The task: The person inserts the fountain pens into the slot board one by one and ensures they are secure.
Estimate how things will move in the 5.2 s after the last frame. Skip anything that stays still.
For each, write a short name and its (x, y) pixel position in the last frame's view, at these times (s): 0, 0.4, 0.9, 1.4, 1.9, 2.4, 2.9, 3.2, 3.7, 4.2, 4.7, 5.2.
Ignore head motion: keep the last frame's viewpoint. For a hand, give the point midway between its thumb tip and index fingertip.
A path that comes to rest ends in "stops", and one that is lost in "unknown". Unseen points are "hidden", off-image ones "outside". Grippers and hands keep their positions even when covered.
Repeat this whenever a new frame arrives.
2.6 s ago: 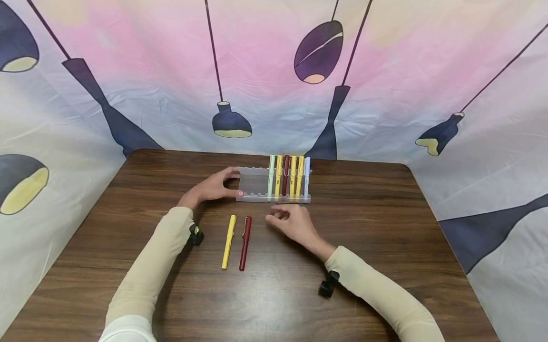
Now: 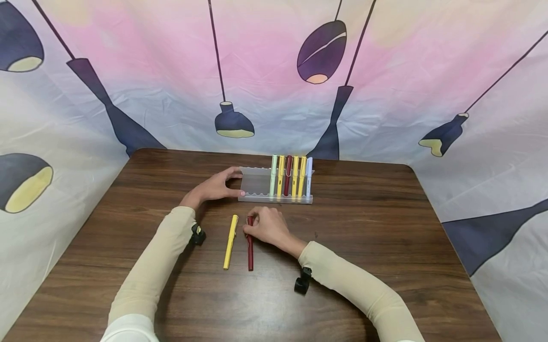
dark red fountain pen: (250, 243) (252, 243) (253, 243) (260, 241) (258, 248) (259, 247) (260, 247) (266, 239) (276, 223) (277, 206) (274, 186) (269, 173)
right hand: (238, 223) (241, 223) (242, 222) (249, 219) (247, 220) (243, 226) (246, 225) (253, 218) (264, 202) (266, 182) (264, 163) (261, 155)

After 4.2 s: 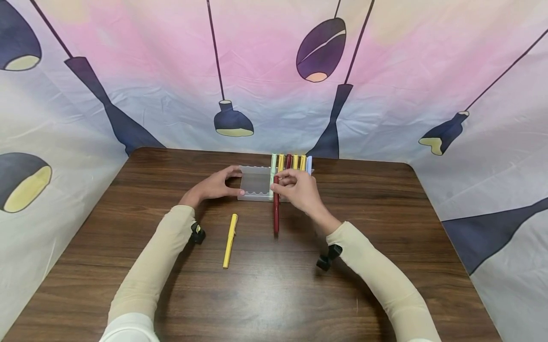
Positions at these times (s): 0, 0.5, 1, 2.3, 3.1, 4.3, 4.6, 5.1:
dark red fountain pen: (277, 205) (273, 185) (269, 173) stops
right hand: (265, 181) (263, 162) (260, 154) (256, 162) (255, 161) (257, 156) (257, 156) (263, 165)

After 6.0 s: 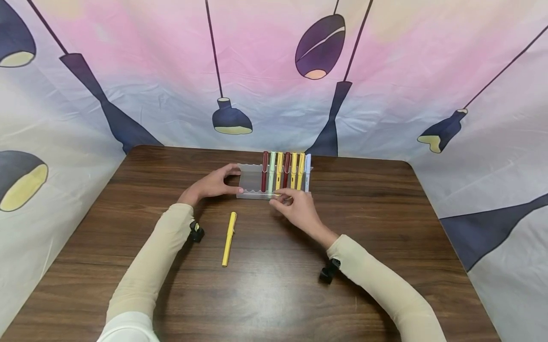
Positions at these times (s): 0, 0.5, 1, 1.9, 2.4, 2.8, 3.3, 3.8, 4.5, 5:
yellow fountain pen: (230, 238) (230, 238) (230, 238) (230, 238) (229, 239) (229, 239) (230, 239) (230, 240) (234, 242) (244, 237)
right hand: (265, 198) (259, 214) (245, 223) (226, 219) (222, 217) (220, 218) (219, 218) (220, 220) (223, 221) (234, 216)

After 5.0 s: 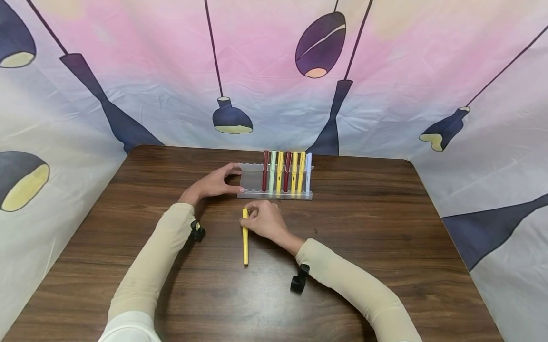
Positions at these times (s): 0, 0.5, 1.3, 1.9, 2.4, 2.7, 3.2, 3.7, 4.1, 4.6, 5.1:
yellow fountain pen: (245, 237) (259, 228) (266, 209) (266, 191) (263, 179) (261, 174) (260, 169) (259, 171) (258, 174) stops
right hand: (235, 215) (248, 207) (255, 187) (255, 169) (253, 160) (252, 156) (252, 152) (250, 157) (248, 161) stops

